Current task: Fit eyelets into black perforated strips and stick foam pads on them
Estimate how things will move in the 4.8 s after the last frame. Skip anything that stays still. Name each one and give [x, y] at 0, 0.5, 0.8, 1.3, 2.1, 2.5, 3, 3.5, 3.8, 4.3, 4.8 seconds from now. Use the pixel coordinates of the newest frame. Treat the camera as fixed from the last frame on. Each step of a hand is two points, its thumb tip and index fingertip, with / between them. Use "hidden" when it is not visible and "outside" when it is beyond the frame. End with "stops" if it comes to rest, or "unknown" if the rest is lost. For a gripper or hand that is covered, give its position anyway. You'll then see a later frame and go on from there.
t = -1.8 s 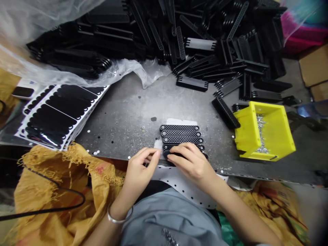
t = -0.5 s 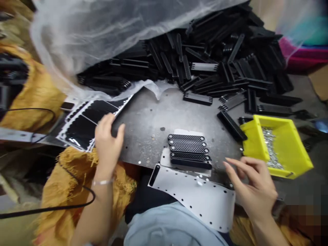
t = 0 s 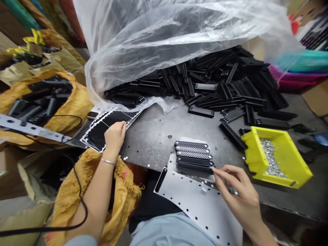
sheet of black foam pads: [108, 126] [174, 170] [179, 179] [177, 186] [180, 185] [180, 185] [197, 190] [175, 188] [181, 192] stops
black foam pad: hidden hidden hidden [236, 199] [180, 160] [191, 161] stops
black foam pad: hidden hidden hidden hidden hidden hidden hidden [236, 208] [192, 163] [180, 159] [190, 159]
left hand: [125, 124]/[127, 123] [156, 204]/[169, 198] [187, 173]/[184, 152] [233, 187]/[246, 187] [176, 157]/[177, 160] [177, 156]/[175, 161] [199, 173]/[203, 168] [217, 177]/[222, 179] [190, 160]/[191, 158] [177, 151]/[177, 155] [177, 150]/[175, 155]
right hand: [219, 178]/[213, 170] [251, 176]/[214, 161] [221, 182]/[218, 172] [246, 190]/[241, 183] [184, 161]/[181, 159] [207, 162]/[203, 159] [231, 181]/[227, 168] [251, 205]/[251, 199] [212, 163]/[207, 151] [185, 154]/[180, 153] [210, 155]/[206, 154]

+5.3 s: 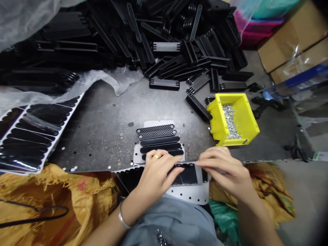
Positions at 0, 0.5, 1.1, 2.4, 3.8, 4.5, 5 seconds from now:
sheet of black foam pads: [177, 176] [146, 180] [155, 178] [155, 178] [141, 179] [158, 181] [158, 181]
black foam pad: hidden [243, 172] [151, 140] [160, 139] [153, 137] stops
black foam pad: hidden hidden hidden hidden [180, 175] [139, 132] [152, 131]
left hand: [180, 169]/[182, 161] [178, 162]/[180, 162] [136, 139]/[139, 140] [138, 137]/[138, 142] [170, 178]/[181, 173] [131, 129]/[138, 130] [136, 131]/[138, 133]
right hand: [202, 166]/[193, 163] [222, 186]/[223, 179] [150, 138]/[139, 131] [170, 134]/[167, 135] [189, 177]/[184, 175] [141, 135]/[140, 135] [161, 131]/[159, 130]

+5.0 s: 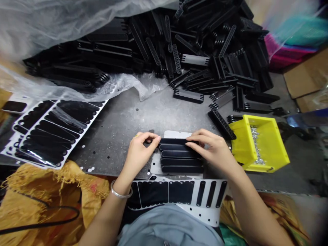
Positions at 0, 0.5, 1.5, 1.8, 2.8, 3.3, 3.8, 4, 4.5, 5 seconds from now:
used white backing sheet: [200, 215] [200, 215] [200, 215] [197, 198] [209, 220] hidden hidden hidden hidden hidden
black foam pad: hidden hidden hidden hidden hidden outside [252, 216] [234, 209] [165, 174] [167, 172]
left hand: [158, 138]/[159, 141] [160, 139]/[157, 138] [157, 182]/[155, 185] [193, 183]/[196, 187] [221, 228]/[237, 245] outside outside/[212, 196] outside/[207, 195] [155, 171]/[159, 168] [159, 168]/[160, 171]
right hand: [185, 143]/[182, 141] [197, 139]/[194, 136] [168, 182]/[166, 139] [244, 188]/[242, 179] outside/[241, 239] unknown

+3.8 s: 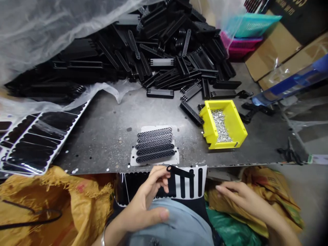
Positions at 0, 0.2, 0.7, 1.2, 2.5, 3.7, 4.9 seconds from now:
sheet of black foam pads: [167, 184] [167, 184] [167, 184] [167, 184] [152, 173] [159, 175] [150, 179]
black foam pad: [180, 172] [175, 170] [144, 161] [146, 160] [154, 160] stops
left hand: [169, 219]/[172, 172] [161, 221]/[167, 171] [133, 163]/[137, 161] [137, 160]/[138, 163] [128, 180]/[128, 168] [155, 163]/[163, 155] [131, 153]/[133, 153]
right hand: [216, 185]/[219, 191] [182, 190]/[181, 179] [147, 166]/[141, 162] [150, 165]/[146, 159] [198, 163]/[193, 162] [196, 160]/[192, 147] [155, 155]/[145, 147]

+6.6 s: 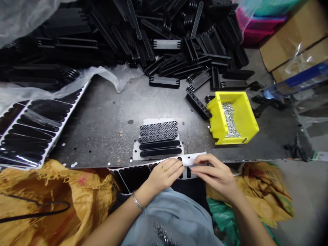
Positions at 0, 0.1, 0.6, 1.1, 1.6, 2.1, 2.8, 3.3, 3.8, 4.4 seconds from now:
sheet of black foam pads: [146, 175] [147, 176] [156, 177] stops
black foam pad: hidden [197, 169] [180, 132] [140, 141] [142, 142] [149, 141] [156, 138] stops
black foam pad: hidden hidden [180, 171] [180, 171] [180, 171] [180, 171] [180, 171] [237, 166] [158, 133] [146, 136]
left hand: [178, 172]/[185, 168] [180, 172]/[186, 169] [137, 154]/[138, 155] [135, 141]/[139, 143] [136, 140]/[140, 141] [139, 139]/[139, 144] [162, 167]/[165, 167] [171, 163]/[176, 151] [171, 156]/[176, 147] [141, 133]/[140, 139]
right hand: [198, 173]/[193, 172] [216, 179]/[213, 182] [183, 127]/[175, 119] [147, 144]/[137, 133] [145, 145]/[142, 145] [156, 145]/[152, 139] [186, 166]/[179, 157] [246, 174]/[242, 160] [162, 135]/[157, 135] [148, 137]/[145, 137]

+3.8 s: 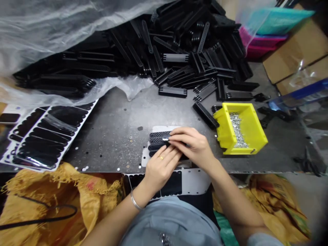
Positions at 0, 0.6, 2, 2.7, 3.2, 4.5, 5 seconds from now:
black foam pad: [168, 140] [155, 143] [168, 139] [168, 139] [168, 139] hidden hidden
black foam pad: hidden hidden [205, 157] [157, 135] [164, 134] hidden hidden
left hand: [181, 164]/[186, 155] [151, 140]/[150, 145] [159, 158]/[164, 150] [151, 134]/[151, 137] [150, 133]/[149, 137] unknown
right hand: [173, 142]/[168, 142] [158, 144]/[155, 144] [198, 156]/[194, 147] [158, 140]/[155, 138] [178, 133]/[175, 133] [173, 81]/[172, 69] [175, 145]/[169, 130]

